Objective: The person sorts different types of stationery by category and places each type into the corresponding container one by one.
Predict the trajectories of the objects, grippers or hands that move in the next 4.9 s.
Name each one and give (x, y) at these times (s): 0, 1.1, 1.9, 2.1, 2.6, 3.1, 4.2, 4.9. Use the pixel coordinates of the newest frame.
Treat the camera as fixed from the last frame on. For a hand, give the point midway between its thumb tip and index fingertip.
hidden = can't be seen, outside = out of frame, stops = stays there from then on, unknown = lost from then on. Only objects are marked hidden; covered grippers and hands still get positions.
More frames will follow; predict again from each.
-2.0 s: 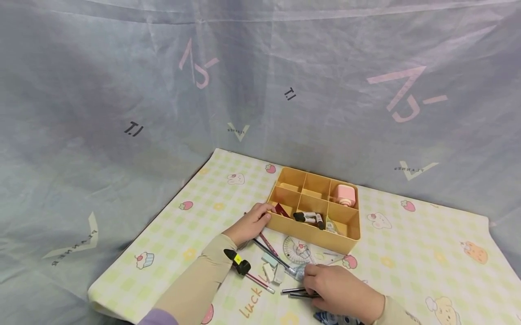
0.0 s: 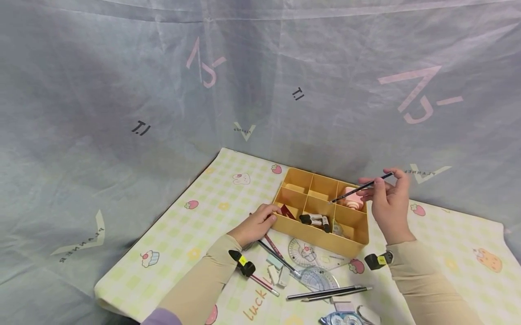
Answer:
dark blue pencil: (362, 187) (337, 202) (345, 187) (339, 194) (335, 198) stops
right hand: (382, 173) (344, 194) (354, 178) (345, 186) (337, 196) (337, 203) (350, 210) (325, 297)

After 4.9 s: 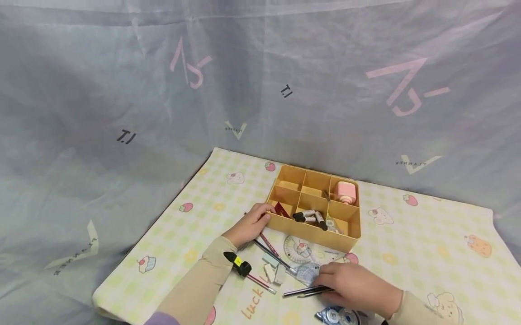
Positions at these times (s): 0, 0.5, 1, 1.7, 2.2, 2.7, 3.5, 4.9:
black striped pencil: (308, 290) (308, 295) (331, 219) (328, 170) (323, 180) (324, 183) (325, 196) (326, 195)
right hand: (318, 293) (312, 296) (329, 222) (327, 172) (323, 183) (323, 182) (324, 198) (311, 298)

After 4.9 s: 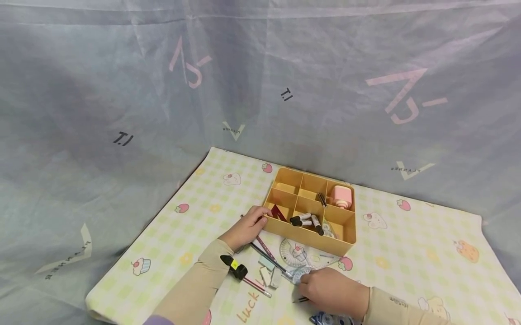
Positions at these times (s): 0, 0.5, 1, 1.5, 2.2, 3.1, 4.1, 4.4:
black striped pencil: (304, 299) (309, 286) (336, 207) (331, 168) (316, 181) (310, 196) stops
right hand: (306, 301) (311, 289) (340, 193) (341, 160) (318, 181) (313, 203) (308, 226) (305, 268)

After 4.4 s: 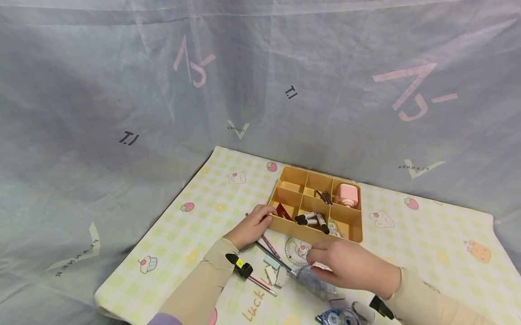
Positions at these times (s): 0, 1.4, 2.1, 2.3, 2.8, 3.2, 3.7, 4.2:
clear plastic protractor: (313, 280) (307, 272) (291, 190) (288, 185) (285, 192) (286, 196) (287, 194) (289, 190)
right hand: (311, 268) (314, 277) (290, 194) (288, 186) (285, 192) (290, 196) (295, 195) (298, 196)

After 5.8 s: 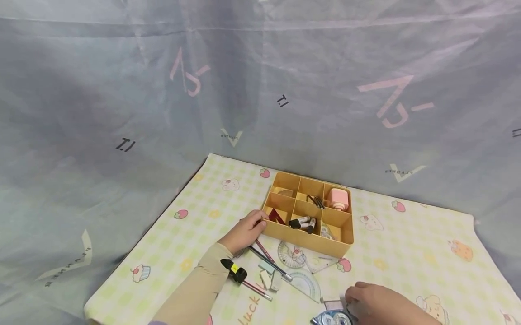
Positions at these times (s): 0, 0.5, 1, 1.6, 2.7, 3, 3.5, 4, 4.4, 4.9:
white oval eraser: (353, 308) (355, 309) (365, 277) (361, 218) (346, 206) (343, 208) (337, 218) (337, 223) (331, 224) (328, 226)
right hand: (351, 315) (347, 319) (363, 283) (359, 220) (345, 210) (342, 212) (337, 220) (337, 222) (330, 228) (327, 229)

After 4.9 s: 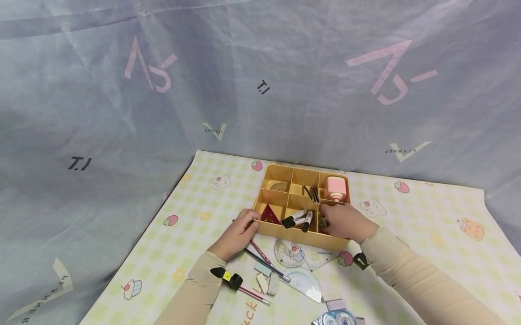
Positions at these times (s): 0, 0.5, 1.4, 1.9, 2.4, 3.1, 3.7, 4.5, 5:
purple-sleeved eraser: (360, 321) (360, 321) (360, 321) outside (365, 250) (336, 221) (337, 221) stops
right hand: (325, 224) (331, 218) (352, 307) outside (365, 254) (338, 221) (337, 223) (352, 221) (333, 296)

